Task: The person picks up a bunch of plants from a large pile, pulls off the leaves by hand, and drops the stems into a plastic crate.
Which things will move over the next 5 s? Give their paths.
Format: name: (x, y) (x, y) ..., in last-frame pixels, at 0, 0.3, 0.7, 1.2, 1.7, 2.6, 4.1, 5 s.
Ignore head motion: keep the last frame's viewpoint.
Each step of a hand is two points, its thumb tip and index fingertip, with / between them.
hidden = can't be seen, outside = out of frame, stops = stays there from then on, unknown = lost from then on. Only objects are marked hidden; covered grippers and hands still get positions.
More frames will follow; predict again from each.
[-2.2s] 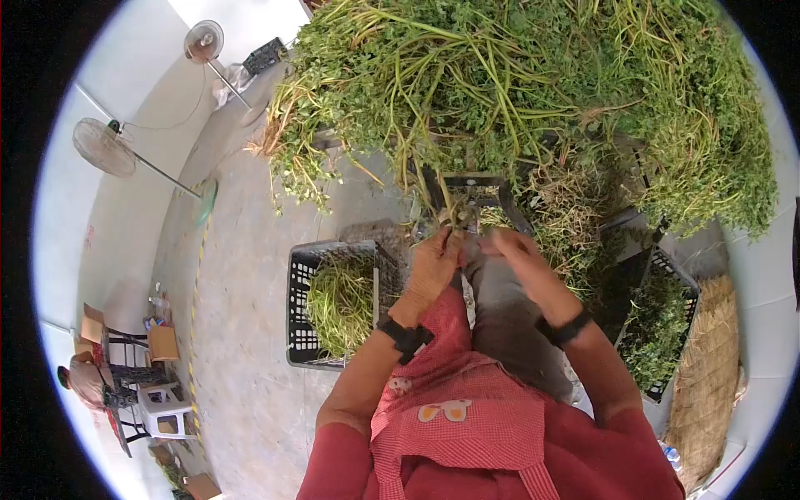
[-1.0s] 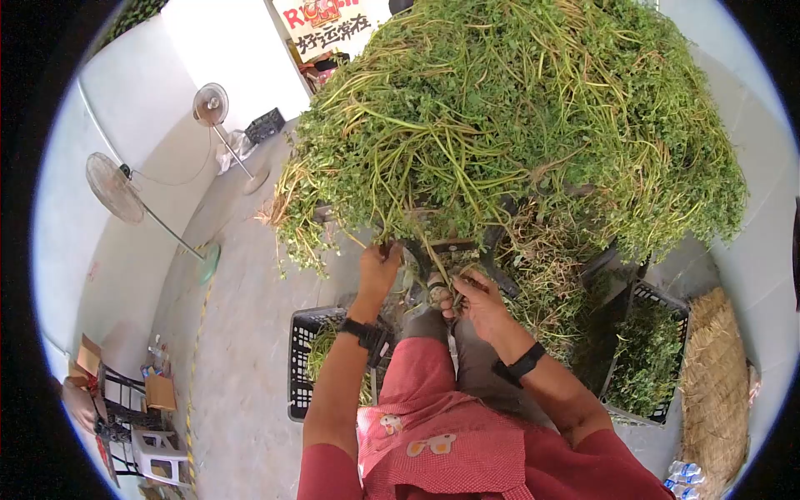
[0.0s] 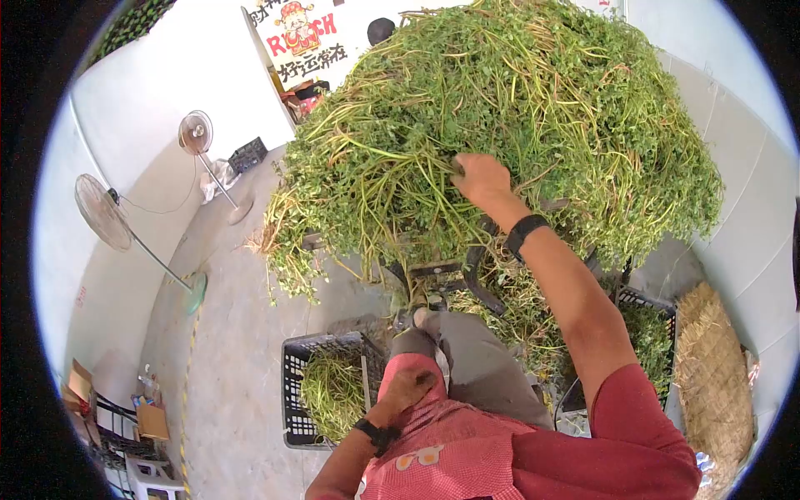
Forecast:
bunch of leafy green stems: (450, 169) (475, 146) (448, 196) (483, 198) (453, 334) (440, 364) (419, 356) (423, 357)
left hand: (434, 381)/(433, 376) (432, 373)/(430, 370) (451, 238)/(433, 217) (459, 314)/(453, 293) (416, 322)/(430, 318) (388, 351)/(396, 350) (408, 347)/(418, 344) (434, 358)/(442, 352)
right hand: (458, 179)/(459, 157) (489, 159)/(496, 154) (450, 198)/(462, 193) (482, 193)/(484, 199) (442, 345)/(435, 332) (524, 288)/(505, 290) (512, 306)/(499, 314) (443, 330)/(458, 340)

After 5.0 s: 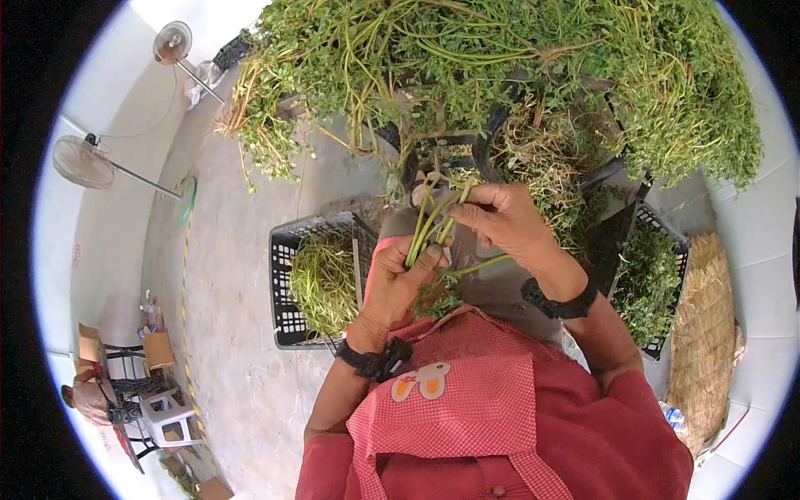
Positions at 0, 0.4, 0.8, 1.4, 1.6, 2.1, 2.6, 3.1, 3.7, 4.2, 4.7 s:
bunch of leafy green stems: (422, 247) (404, 234) (406, 256) (394, 276) (396, 277) (408, 250) (380, 263) (409, 238) (436, 249) (435, 240) (432, 235)
bare green stem piece: hidden hidden hidden (497, 174) (604, 120) (328, 142) hidden hidden hidden hidden hidden
left hand: (437, 249)/(447, 241) (415, 234)/(425, 235) (407, 239)/(420, 234) (365, 225)/(395, 221) (367, 224)/(391, 226) (428, 235)/(430, 228) (371, 224)/(391, 220) (393, 219)/(415, 212) (454, 255)/(458, 251) (445, 239)/(451, 253) (430, 228)/(435, 250)
right hand: (452, 212)/(470, 228) (415, 320)/(415, 310) (572, 160)/(584, 145) (505, 207)/(491, 220) (606, 153)/(583, 154) (339, 75)/(306, 87) (400, 156)/(395, 156) (416, 238)/(418, 230) (494, 208)/(480, 186) (499, 230)/(490, 223) (495, 219)/(483, 201)

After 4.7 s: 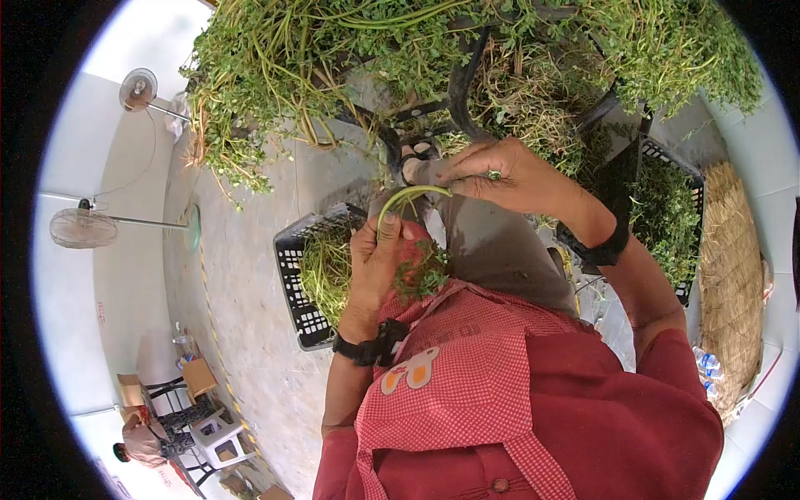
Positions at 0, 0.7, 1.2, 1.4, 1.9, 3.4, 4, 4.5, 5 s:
bunch of leafy green stems: (394, 222) (394, 225) (391, 222) (404, 206) (391, 239) (405, 240) (400, 250) (408, 250) (400, 252)
left hand: (392, 215)/(406, 236) (397, 219)/(408, 253) (396, 215)/(408, 239) (413, 202)/(429, 224) (341, 199)/(359, 212) (375, 205)/(396, 214) (357, 209)/(377, 222) (372, 210)/(394, 228) (354, 208)/(376, 233)
right hand: (457, 191)/(442, 173) (470, 134)/(463, 134) (455, 210)/(455, 205) (439, 168)/(447, 164) (457, 148)/(452, 132) (414, 224)/(417, 212) (424, 232)/(422, 223) (454, 177)/(464, 179) (426, 250)/(420, 229)

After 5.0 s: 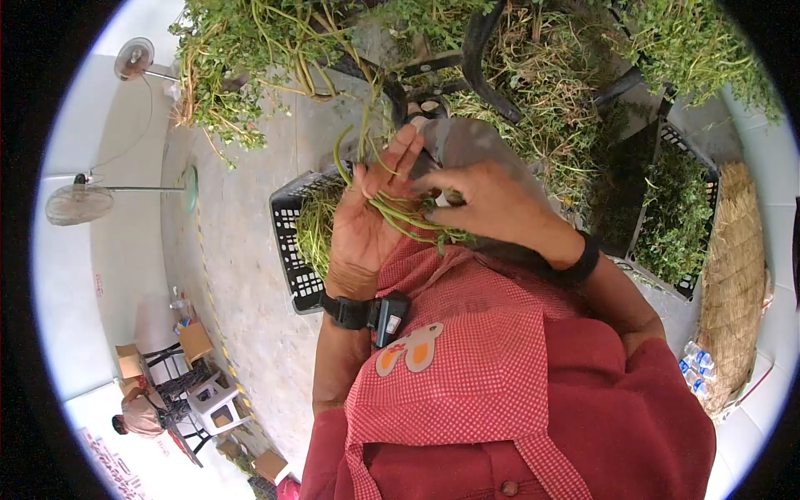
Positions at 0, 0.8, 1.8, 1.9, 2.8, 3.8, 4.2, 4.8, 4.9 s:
bunch of leafy green stems: (402, 215) (396, 205) (393, 187) (395, 187) (396, 218) (398, 188) (398, 186) (405, 189) (407, 190)
left hand: (351, 163)/(375, 193) (354, 159)/(381, 177) (349, 151)/(376, 177) (357, 150)/(382, 179) (336, 161)/(350, 201) (334, 156)/(361, 165) (348, 155)/(374, 166) (330, 161)/(350, 174) (330, 159)/(351, 172)
right hand: (432, 214)/(426, 190) (426, 217)/(427, 204) (429, 186)/(431, 180) (435, 184)/(438, 182) (445, 218)/(441, 207) (429, 231)/(437, 211) (440, 197)/(444, 206) (527, 99)/(523, 104) (506, 131)/(502, 128)

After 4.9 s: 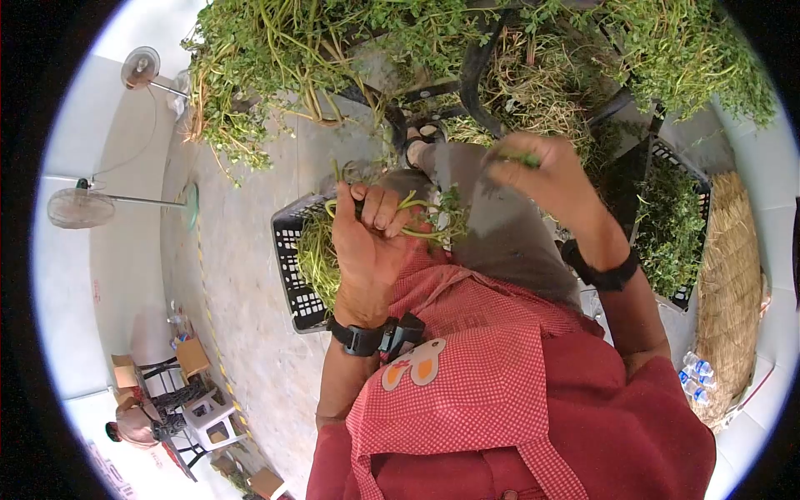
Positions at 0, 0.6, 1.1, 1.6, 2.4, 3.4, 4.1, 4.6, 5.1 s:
bunch of leafy green stems: (410, 212) (406, 206) (413, 209) (403, 199) (393, 210) (387, 248) (393, 259) (399, 265) (394, 268)
left hand: (338, 183)/(358, 196) (352, 180)/(375, 184) (376, 184)/(404, 193) (385, 177)/(408, 186) (356, 181)/(378, 186) (319, 180)/(335, 221) (307, 190)/(329, 231) (317, 195)/(335, 240) (308, 199)/(334, 242)
right hand: (500, 157)/(497, 154) (446, 231)/(447, 213) (450, 221)/(445, 223) (453, 219)/(441, 217) (454, 224)/(446, 240) (451, 227)/(444, 209) (442, 272)/(430, 252) (463, 197)/(461, 188) (442, 276)/(440, 270)

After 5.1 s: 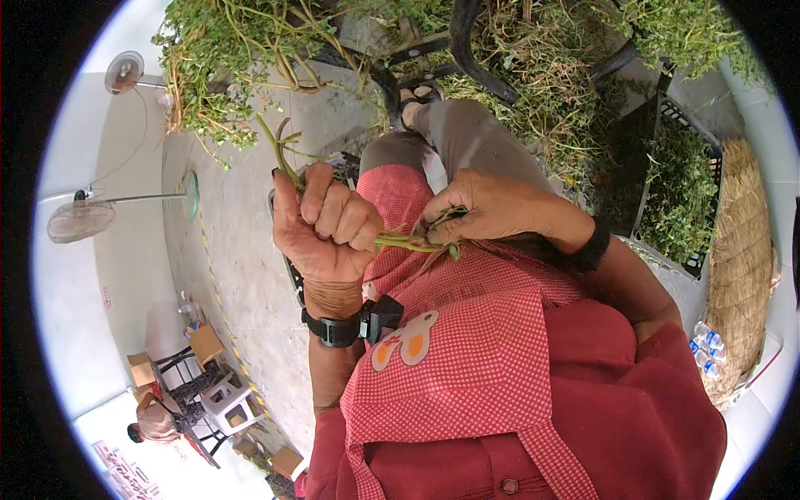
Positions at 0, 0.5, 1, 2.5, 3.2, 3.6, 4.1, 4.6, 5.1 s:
bunch of leafy green stems: (378, 237) (373, 225) (370, 212) (385, 172) (391, 174) (410, 168) (415, 166) (439, 151) (414, 155)
left hand: (275, 172)/(306, 215) (288, 158)/(309, 206) (289, 159)/(309, 196) (321, 156)/(425, 192) (331, 148)/(406, 148) (347, 139)/(432, 134) (353, 139)/(437, 138) (448, 169)/(457, 172) (409, 173)/(414, 183)
right hand: (434, 244)/(433, 237) (437, 173)/(440, 179) (438, 231)/(436, 237) (423, 152)/(415, 148) (435, 141)/(426, 136) (416, 164)/(425, 153) (435, 165)/(429, 148) (463, 172)/(457, 152) (509, 143)/(513, 144)

